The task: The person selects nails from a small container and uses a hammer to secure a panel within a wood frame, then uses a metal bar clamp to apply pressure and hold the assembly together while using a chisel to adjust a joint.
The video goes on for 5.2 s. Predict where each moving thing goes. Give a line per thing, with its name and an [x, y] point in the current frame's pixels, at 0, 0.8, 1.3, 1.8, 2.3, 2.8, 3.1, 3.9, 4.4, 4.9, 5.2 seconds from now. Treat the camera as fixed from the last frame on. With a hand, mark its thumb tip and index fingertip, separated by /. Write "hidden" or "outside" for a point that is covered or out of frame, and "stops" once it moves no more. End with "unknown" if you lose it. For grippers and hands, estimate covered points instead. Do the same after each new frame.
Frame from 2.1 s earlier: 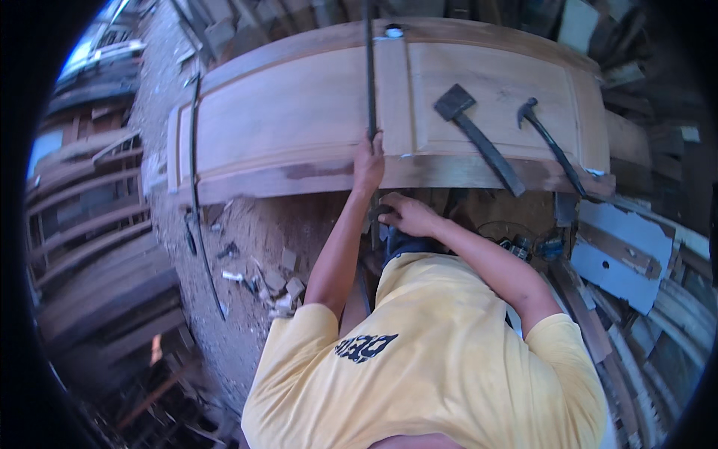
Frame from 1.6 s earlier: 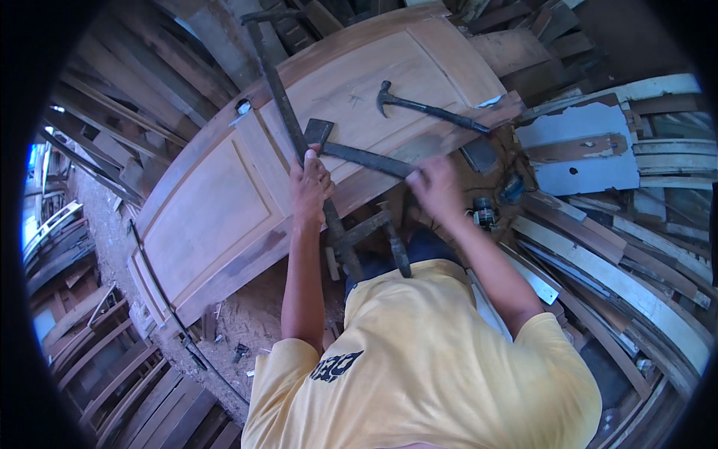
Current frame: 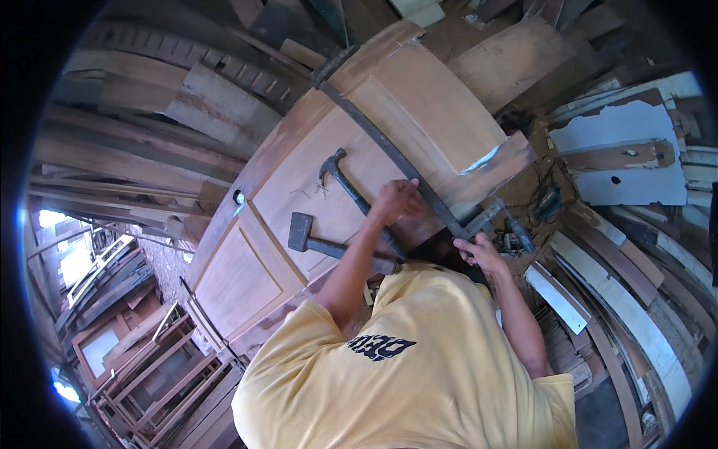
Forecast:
long metal bar clamp: [402, 163] [390, 192] [386, 198] [383, 195] [379, 183] [382, 196] [379, 197] [374, 198] [388, 187] [395, 178] [388, 158]
left hand: [411, 173]/[413, 183] [330, 60]/[319, 58] [330, 62]/[317, 61] [325, 62]/[314, 60] [327, 65]/[319, 67] [330, 64]/[319, 66] [331, 63]/[319, 62] [325, 62]/[311, 61] [346, 144]/[332, 124] [352, 235]/[325, 242] [363, 231]/[332, 242]
right hand: [455, 240]/[461, 244] [442, 243]/[440, 250] [440, 255]/[440, 259] [439, 244]/[438, 249] [437, 249]/[436, 251] [433, 257]/[434, 260] [437, 254]/[446, 254] [503, 266]/[489, 273] [486, 251]/[497, 247] [495, 233]/[483, 244] [483, 237]/[492, 228]

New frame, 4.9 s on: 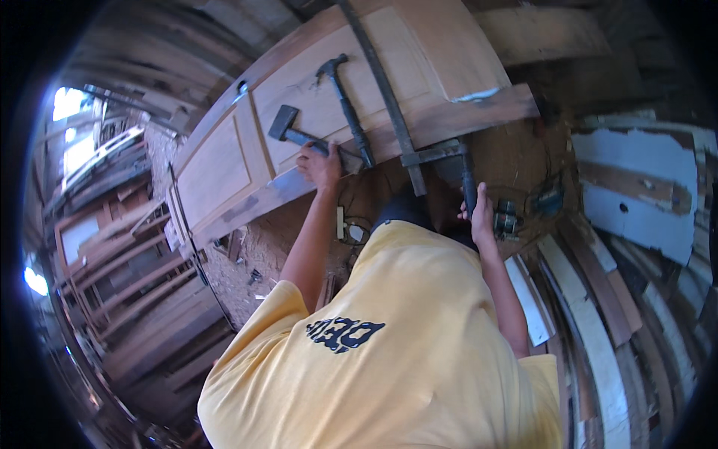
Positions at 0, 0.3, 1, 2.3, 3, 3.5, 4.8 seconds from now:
long metal bar clamp: [392, 103] [392, 86] [400, 96] [374, 77] stops
dark block-headed mallet: [310, 141] [310, 139] [306, 145] [562, 109] [562, 95] [548, 90] [501, 73]
left hand: [331, 142]/[304, 143] [343, 140]/[309, 144] [320, 148]/[316, 154] unknown
right hand: [477, 182]/[461, 192] [464, 189]/[478, 183] [465, 194]/[476, 186] [532, 78]/[536, 79] [529, 73]/[534, 74] [528, 83]/[529, 69] [528, 76]/[499, 65]

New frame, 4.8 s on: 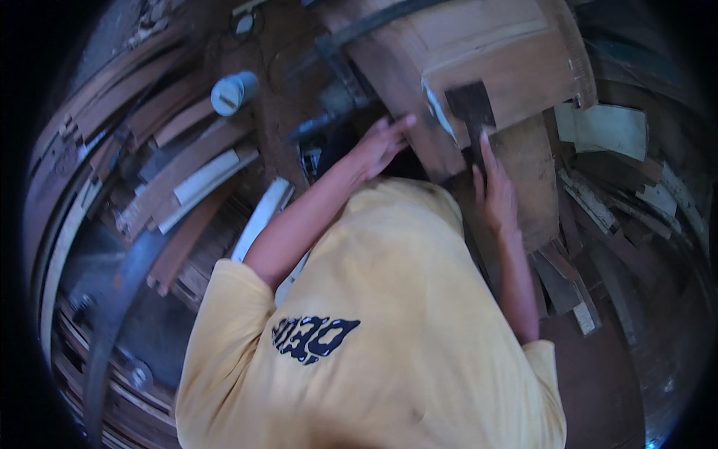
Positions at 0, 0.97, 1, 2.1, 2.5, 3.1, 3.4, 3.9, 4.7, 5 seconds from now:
dark block-headed mallet: [477, 140] [483, 133] [484, 132] [524, 187] [521, 186] [499, 172] [480, 144] [475, 143] [499, 149] [539, 188]
left hand: [412, 124]/[413, 124] [412, 99]/[422, 91] [413, 99]/[422, 91] [427, 128]/[425, 118] [432, 133]/[428, 123] [441, 141]/[435, 129] [443, 140]/[439, 127] [442, 140]/[440, 125] [430, 138]/[417, 124] [487, 123]/[490, 88]
right hand: [479, 171]/[486, 138] [492, 143]/[491, 108] [493, 143]/[491, 109] [512, 198]/[525, 174] [505, 200]/[520, 177] [488, 193]/[482, 169] [475, 169]/[458, 144] [473, 167]/[458, 142] [485, 174]/[480, 150] [506, 198]/[519, 180]

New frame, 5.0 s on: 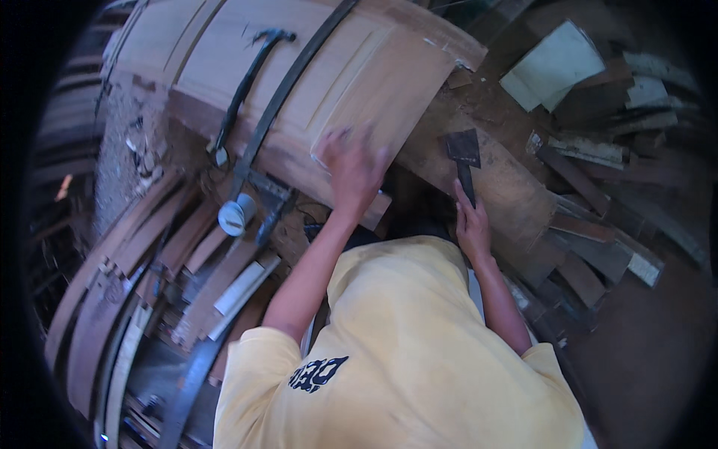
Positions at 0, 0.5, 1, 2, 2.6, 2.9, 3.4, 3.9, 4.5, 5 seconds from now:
dark block-headed mallet: [466, 177] [479, 204] [463, 189] [435, 122] [435, 122] [435, 122] [462, 151] [509, 52] outside outside
left hand: [386, 153]/[365, 124] [437, 81]/[432, 47] [406, 63]/[402, 35] [396, 53]/[390, 29] [400, 55]/[397, 32] [400, 54]/[393, 34] [401, 66]/[386, 40] [400, 61]/[377, 37] [404, 60]/[379, 35] [407, 58]/[378, 33]
right hand: [459, 205]/[455, 181] [458, 227]/[472, 205] [449, 214]/[470, 195] [446, 66]/[441, 65] [441, 58]/[445, 62] [452, 85]/[471, 87] [460, 182]/[474, 166] [508, 69]/[513, 70] [512, 20]/[506, 13] [519, 23]/[511, 11]

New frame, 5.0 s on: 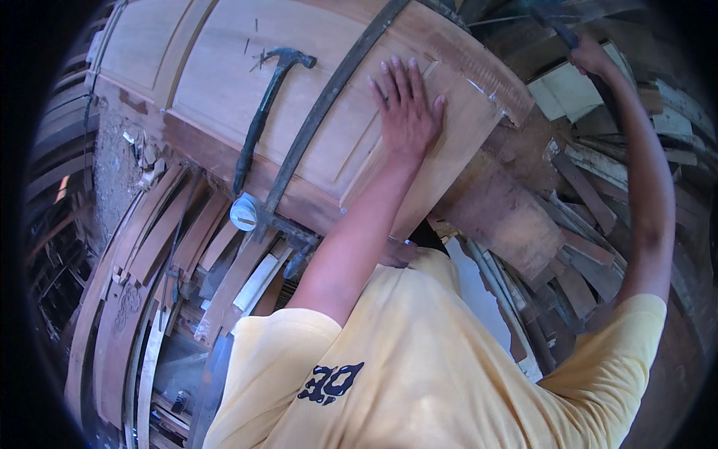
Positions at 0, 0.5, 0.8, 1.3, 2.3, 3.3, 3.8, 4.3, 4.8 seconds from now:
long metal bar clamp: [312, 123] [312, 123] [302, 135] [300, 127] [299, 134] [314, 125] [310, 130] [315, 128] [319, 119]
dark block-headed mallet: [574, 43] [563, 121] [498, 227] [483, 231] [475, 234] [476, 241] stops
left hand: [447, 97]/[416, 62] [412, 123]/[387, 86] [315, 244]/[292, 232] [314, 249]/[307, 237] [255, 219]/[254, 215] [270, 200]/[280, 210] stops
right hand: [570, 61]/[562, 41] [549, 123]/[556, 108] [495, 229]/[507, 214] [479, 228]/[489, 213] [475, 236]/[494, 230] [294, 250]/[311, 246] [295, 253]/[299, 245] [286, 254]/[291, 246] [288, 250]/[286, 253]

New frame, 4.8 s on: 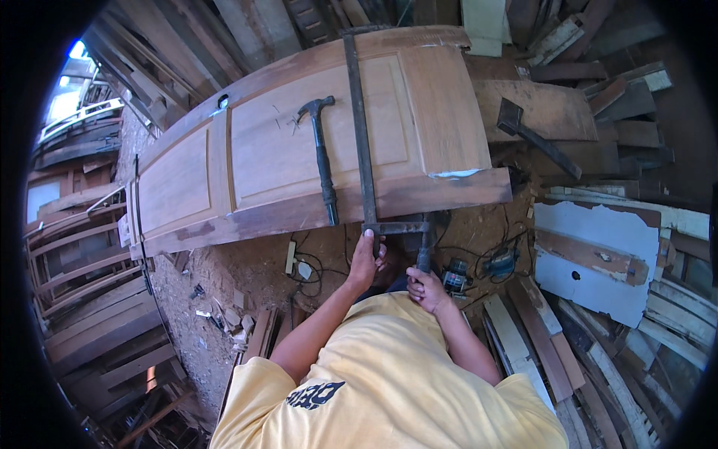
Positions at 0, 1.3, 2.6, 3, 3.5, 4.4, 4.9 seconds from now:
long metal bar clamp: [362, 140] [362, 141] [384, 150] [385, 151] stops
left hand: [369, 231]/[383, 238] [369, 227]/[381, 240] [390, 223]/[394, 232] [387, 222]/[400, 235] stops
right hand: [410, 271]/[410, 278] [419, 265]/[424, 266] [439, 261]/[443, 256] [432, 263]/[448, 255] [454, 261]/[438, 258] [438, 267]/[445, 266] [440, 255]/[442, 256]

